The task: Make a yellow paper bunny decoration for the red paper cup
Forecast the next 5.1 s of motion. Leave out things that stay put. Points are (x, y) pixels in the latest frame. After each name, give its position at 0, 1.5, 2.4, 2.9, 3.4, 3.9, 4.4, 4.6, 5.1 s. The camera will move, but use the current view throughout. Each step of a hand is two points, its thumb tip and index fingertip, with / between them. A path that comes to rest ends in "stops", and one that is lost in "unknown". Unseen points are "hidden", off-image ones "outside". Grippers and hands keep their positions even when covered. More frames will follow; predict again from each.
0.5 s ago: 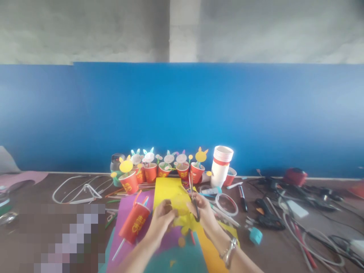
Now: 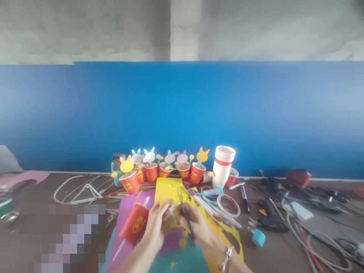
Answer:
left hand: (172, 200)/(169, 208) (178, 206)/(177, 206) (178, 206)/(177, 204) (179, 206)/(177, 205) (179, 206)/(176, 210) (179, 206)/(175, 209) (178, 206)/(173, 212) (176, 205)/(173, 211) (175, 204)/(174, 205)
right hand: (176, 217)/(177, 213) (176, 216)/(181, 220) (176, 217)/(178, 219) (175, 217)/(184, 221) (175, 216)/(180, 219) (175, 216)/(183, 221) (176, 215)/(184, 220) (176, 216)/(181, 221) (173, 222)/(179, 222)

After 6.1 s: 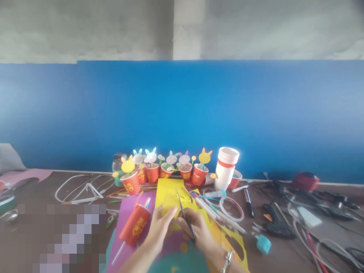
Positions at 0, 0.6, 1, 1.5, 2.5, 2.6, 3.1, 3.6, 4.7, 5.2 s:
left hand: (177, 206)/(177, 208) (177, 206)/(176, 208) (176, 206)/(177, 208) (175, 205)/(175, 207) (174, 204)/(171, 210) (173, 203)/(170, 210) (177, 206)/(177, 212) (178, 207)/(178, 212) (174, 206)/(174, 208) (174, 205)/(177, 208)

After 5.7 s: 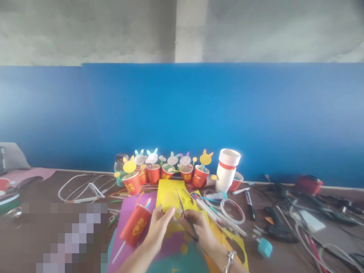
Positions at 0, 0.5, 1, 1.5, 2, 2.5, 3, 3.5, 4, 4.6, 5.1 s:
left hand: (175, 207)/(177, 211) (174, 206)/(176, 210) (172, 205)/(170, 212) (177, 208)/(180, 215) (177, 208)/(178, 215) (175, 208)/(175, 214) (173, 208)/(172, 213) (173, 206)/(173, 216) (174, 207)/(174, 214) (172, 206)/(171, 211) (175, 207)/(174, 218)

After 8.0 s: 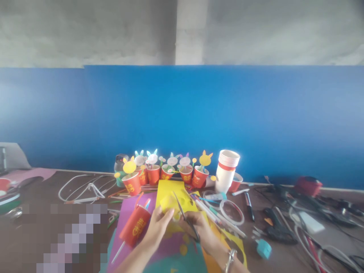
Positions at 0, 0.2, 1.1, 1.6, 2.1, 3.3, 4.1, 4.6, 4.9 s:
left hand: (174, 208)/(176, 211) (173, 208)/(175, 211) (180, 209)/(183, 217) (178, 208)/(180, 217) (178, 208)/(179, 217) (174, 209)/(176, 214) (177, 209)/(176, 221) (177, 209)/(179, 217) (177, 209)/(179, 217)

